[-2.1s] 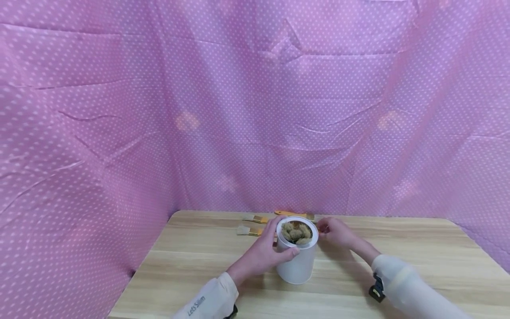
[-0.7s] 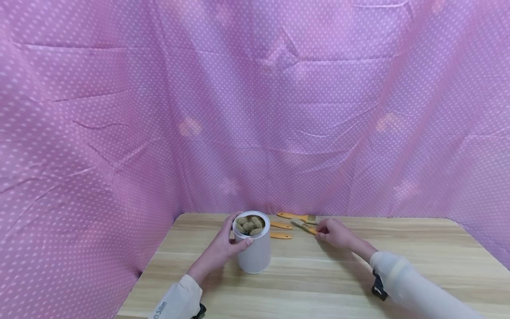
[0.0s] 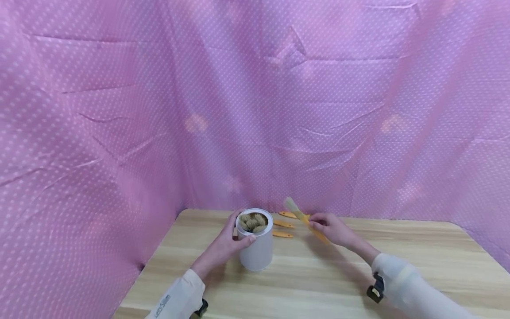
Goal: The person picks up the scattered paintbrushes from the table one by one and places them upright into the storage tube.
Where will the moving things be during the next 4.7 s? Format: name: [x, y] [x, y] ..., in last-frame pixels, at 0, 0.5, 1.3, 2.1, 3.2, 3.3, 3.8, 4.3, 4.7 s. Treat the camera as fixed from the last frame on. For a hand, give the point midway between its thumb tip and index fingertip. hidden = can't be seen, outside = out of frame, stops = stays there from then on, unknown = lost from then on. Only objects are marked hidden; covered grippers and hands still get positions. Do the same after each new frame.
orange-handled paintbrush: [305, 220] [286, 198] [265, 194] hidden hidden hidden hidden hidden hidden
wide orange-handled paintbrush: [293, 215] [293, 215] [293, 215] [293, 215] [282, 210] [282, 210] [320, 216] [329, 229] [335, 239]
right hand: [304, 223] [284, 204] [261, 204] [277, 205] [281, 216] [281, 217] [292, 226] [314, 249] [332, 246]

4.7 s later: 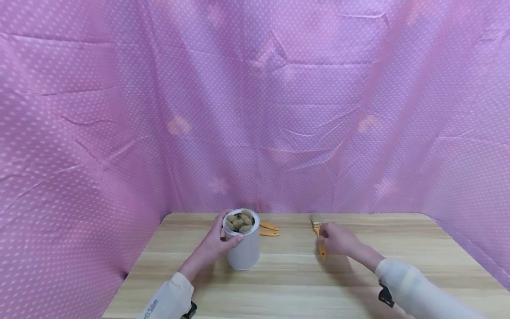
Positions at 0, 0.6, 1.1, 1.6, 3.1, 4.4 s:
white storage tube: [242, 241] [242, 243] [243, 243] [242, 241] [243, 244] [200, 234]
wide orange-handled paintbrush: [318, 236] [319, 237] [311, 231] [279, 193] hidden hidden
left hand: [233, 222] [233, 224] [233, 223] [233, 222] [233, 224] [189, 217]
right hand: [317, 242] [319, 242] [313, 239] [283, 209] [270, 207] [266, 221]

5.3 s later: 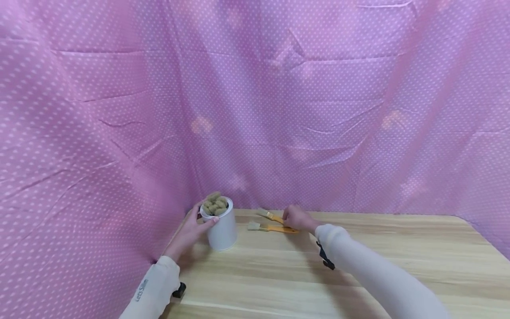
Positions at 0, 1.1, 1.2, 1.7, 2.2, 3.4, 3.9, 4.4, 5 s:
white storage tube: [219, 224] [222, 227] [223, 227] [226, 230] [231, 231] [231, 230] [231, 230] [231, 232] [241, 235]
orange-handled paintbrush: [277, 218] [248, 193] [246, 189] [236, 177] [234, 186] hidden hidden hidden hidden
orange-handled paintbrush: [272, 229] [272, 229] [272, 229] [272, 229] [272, 229] [272, 229] [272, 230] [273, 235] [268, 206]
left hand: [208, 209] [210, 210] [212, 210] [216, 212] [220, 212] stops
right hand: [280, 222] [253, 203] [249, 199] [236, 190] [235, 198] [275, 221] [274, 230] [276, 234] [268, 210]

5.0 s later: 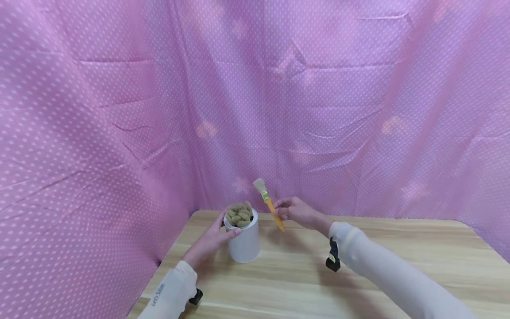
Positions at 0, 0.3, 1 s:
white storage tube: [244, 235] [249, 236] [261, 239]
orange-handled paintbrush: [269, 204] [266, 186] [261, 179]
right hand: [271, 212] [266, 196] [259, 189]

